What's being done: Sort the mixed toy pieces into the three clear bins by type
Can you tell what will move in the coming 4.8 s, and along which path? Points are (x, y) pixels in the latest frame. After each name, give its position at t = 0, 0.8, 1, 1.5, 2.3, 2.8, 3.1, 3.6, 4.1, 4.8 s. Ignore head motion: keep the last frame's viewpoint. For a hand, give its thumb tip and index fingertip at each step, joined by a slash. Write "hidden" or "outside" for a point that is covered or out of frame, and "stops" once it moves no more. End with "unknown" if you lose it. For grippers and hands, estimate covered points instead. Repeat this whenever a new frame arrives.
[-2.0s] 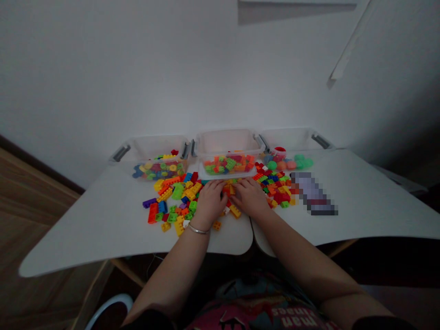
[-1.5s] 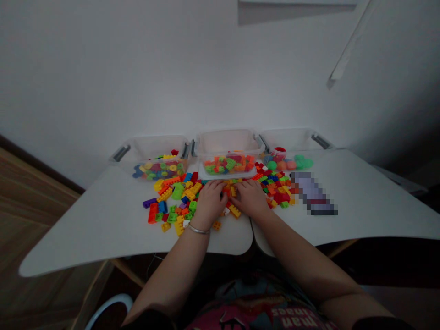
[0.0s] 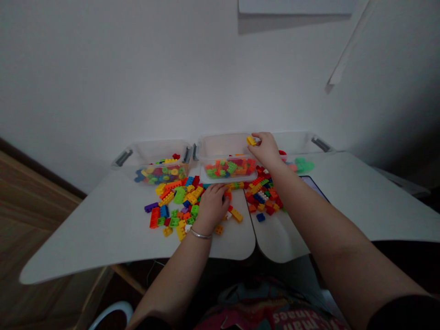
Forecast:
yellow rectangular brick: (251, 141) (247, 154) (247, 154) (247, 154) (247, 154) (247, 154) hidden hidden hidden hidden
small yellow brick: (235, 185) (235, 185) hidden hidden hidden (244, 184) (251, 160) (225, 141) hidden hidden
right hand: (250, 145)/(251, 135) (238, 191)/(232, 186) (236, 197)/(227, 188) (234, 198)/(228, 189) (236, 196)/(229, 189) (240, 187)/(241, 177) (247, 164)/(250, 154) (222, 144)/(223, 136) (219, 151)/(217, 143) (234, 195)/(228, 188)

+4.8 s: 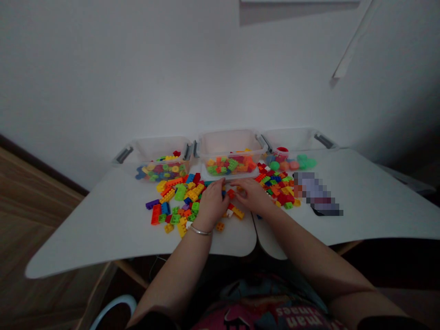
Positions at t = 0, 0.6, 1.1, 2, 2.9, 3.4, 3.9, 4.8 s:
small orange brick: (231, 193) (233, 195) (237, 191) (232, 137) hidden hidden hidden hidden
yellow square brick: (240, 189) (240, 189) (240, 189) (240, 189) (240, 189) (241, 191) (242, 191) (266, 141)
left hand: (226, 193)/(225, 180) (226, 194)/(226, 181) (226, 194)/(230, 188) stops
right hand: (235, 192)/(229, 185) (233, 199)/(229, 194) (237, 194)/(233, 188) (231, 142)/(231, 134) (244, 154)/(241, 148) (242, 193)/(238, 186) (241, 193)/(237, 189) (261, 145)/(267, 136)

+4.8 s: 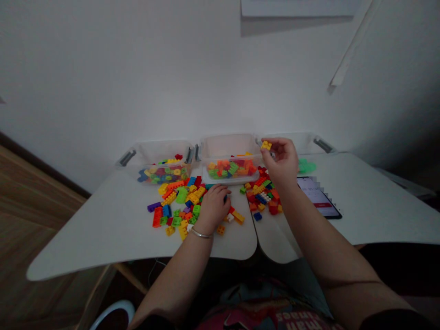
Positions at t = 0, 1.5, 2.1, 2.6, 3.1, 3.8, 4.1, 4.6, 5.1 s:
small lime green brick: (243, 190) (243, 190) (243, 190) (243, 193) (244, 194) (245, 197) (245, 188) (247, 136) (234, 149)
right hand: (262, 149)/(267, 141) (237, 151)/(232, 146) (244, 196)/(240, 187) (243, 196)/(239, 188) (242, 196)/(242, 192) (245, 199)/(242, 195) (247, 189)/(243, 185) (245, 138)/(244, 135) (236, 154)/(236, 154)

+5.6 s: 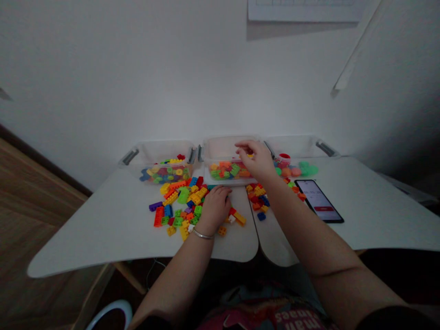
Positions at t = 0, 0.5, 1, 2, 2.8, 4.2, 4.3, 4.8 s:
small red brick: hidden hidden (233, 192) (239, 188) (223, 152) hidden hidden hidden
left hand: (227, 198)/(232, 191) (224, 196)/(227, 185) (225, 198)/(228, 187) (226, 198)/(229, 191) (226, 198)/(229, 193) (226, 196)/(228, 189) (225, 195)/(227, 186) (225, 190)/(225, 182)
right hand: (240, 151)/(235, 146) (235, 201)/(223, 192) (235, 197)/(230, 194) (239, 191)/(236, 187) (223, 155)/(220, 153) (240, 171)/(233, 168) (237, 182)/(231, 179) (231, 204)/(221, 201)

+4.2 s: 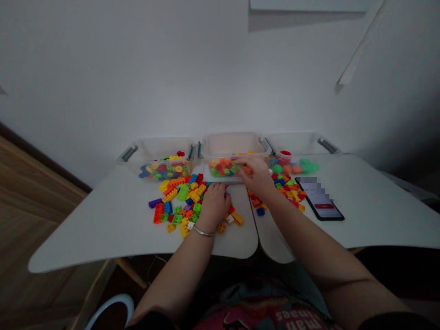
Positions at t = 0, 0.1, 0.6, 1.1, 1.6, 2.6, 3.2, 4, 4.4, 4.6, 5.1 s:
small blue brick: hidden hidden hidden hidden hidden hidden (266, 139) (254, 161) stops
right hand: (240, 169)/(233, 165) (237, 179)/(231, 176) (231, 202)/(221, 198) (238, 198)/(228, 194) (240, 195)/(230, 189) (238, 195)/(226, 189) (263, 142)/(263, 133) (248, 143)/(245, 140) (248, 166)/(239, 160) (240, 189)/(230, 183) (237, 195)/(228, 190)

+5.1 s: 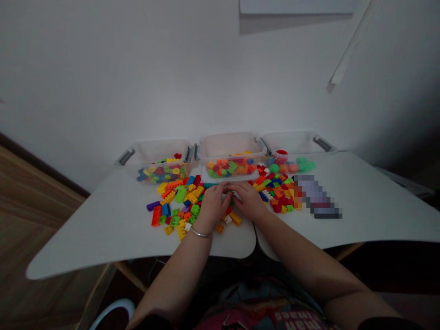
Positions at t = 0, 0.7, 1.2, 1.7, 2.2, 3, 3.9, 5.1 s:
lime green brick: (228, 190) (254, 158) (241, 138) hidden hidden hidden hidden hidden
lime green brick: (231, 201) (231, 201) (229, 200) (227, 199) (228, 199) (226, 195) (243, 145) hidden
left hand: (229, 194)/(230, 183) (229, 198)/(230, 196) (231, 199)/(230, 198) (232, 198)/(230, 197) (233, 199)/(229, 197) (228, 196)/(225, 186) stops
right hand: (234, 196)/(225, 191) (251, 161)/(253, 153) (239, 140)/(238, 134) (239, 147)/(237, 143) (240, 172)/(233, 167) (233, 200)/(224, 195) (242, 148)/(241, 139) (223, 143)/(218, 140)

